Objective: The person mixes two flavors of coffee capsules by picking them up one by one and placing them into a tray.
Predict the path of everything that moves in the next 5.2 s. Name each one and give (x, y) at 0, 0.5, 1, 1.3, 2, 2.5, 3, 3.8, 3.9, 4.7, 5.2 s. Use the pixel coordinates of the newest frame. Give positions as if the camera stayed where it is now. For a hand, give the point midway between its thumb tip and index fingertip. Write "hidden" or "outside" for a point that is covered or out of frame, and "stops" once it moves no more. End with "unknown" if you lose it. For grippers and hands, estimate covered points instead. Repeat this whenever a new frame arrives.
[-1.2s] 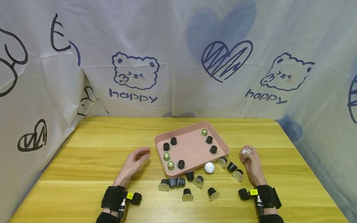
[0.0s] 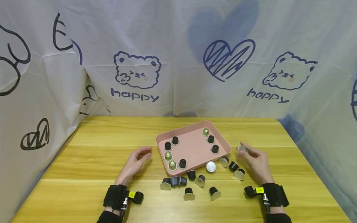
green coffee capsule: (242, 149) (226, 141) (209, 149) (207, 152) stops
left hand: (152, 149) (152, 149) (152, 149) (152, 149) (152, 149) (154, 150) (154, 150) (163, 165) (164, 167) (167, 178) (167, 180)
right hand: (236, 145) (218, 140) (204, 150) (202, 151) (234, 144) stops

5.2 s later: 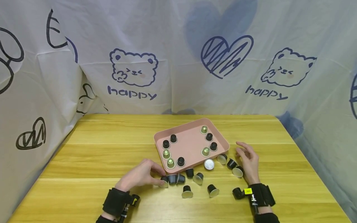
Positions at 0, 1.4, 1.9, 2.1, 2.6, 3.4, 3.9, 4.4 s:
gray coffee capsule: (165, 181) (158, 176) (154, 165) (153, 164) (151, 159) (169, 144) (177, 146) (176, 147)
left hand: (165, 178) (162, 173) (159, 160) (158, 159) (160, 152) (172, 142) (177, 144) (161, 133)

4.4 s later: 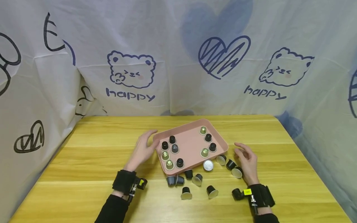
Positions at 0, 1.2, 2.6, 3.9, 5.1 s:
black coffee capsule: (237, 172) (237, 172) (237, 172) (239, 170) (244, 161)
left hand: (160, 135) (153, 147) unknown
right hand: (231, 144) (226, 146) (221, 156) (227, 163) (234, 153)

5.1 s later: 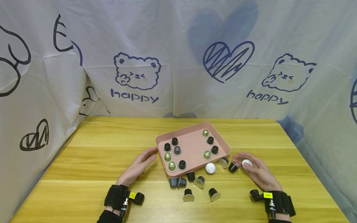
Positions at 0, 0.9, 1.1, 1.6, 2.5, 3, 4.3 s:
black coffee capsule: (247, 164) (251, 164) (255, 164) (247, 161) (250, 159) (247, 155) (203, 148)
right hand: (236, 156) (243, 154) (246, 153) (241, 153) (242, 149) (242, 148) (197, 149)

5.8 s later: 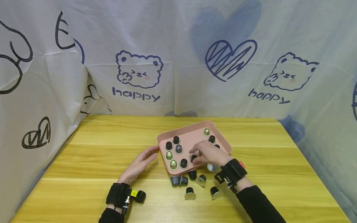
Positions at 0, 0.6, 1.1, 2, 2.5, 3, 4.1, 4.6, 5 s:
gray coffee capsule: (201, 180) (201, 180) (201, 180) (201, 180) (201, 180) (201, 180) (203, 178) (203, 176) (206, 173)
right hand: (190, 155) (226, 145) (234, 146) (234, 148) stops

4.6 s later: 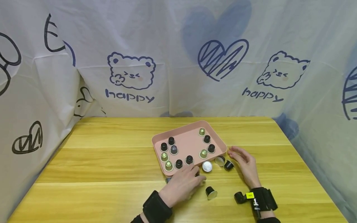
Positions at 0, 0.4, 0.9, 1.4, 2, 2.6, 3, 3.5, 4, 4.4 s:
gray coffee capsule: (199, 177) (201, 173) (197, 169) (188, 164) (181, 142) (181, 135) (182, 138) (183, 134) stops
left hand: (200, 178) (199, 171) (198, 167) (198, 160) (184, 139) (180, 137) (179, 136) (159, 136) (160, 148) (154, 148)

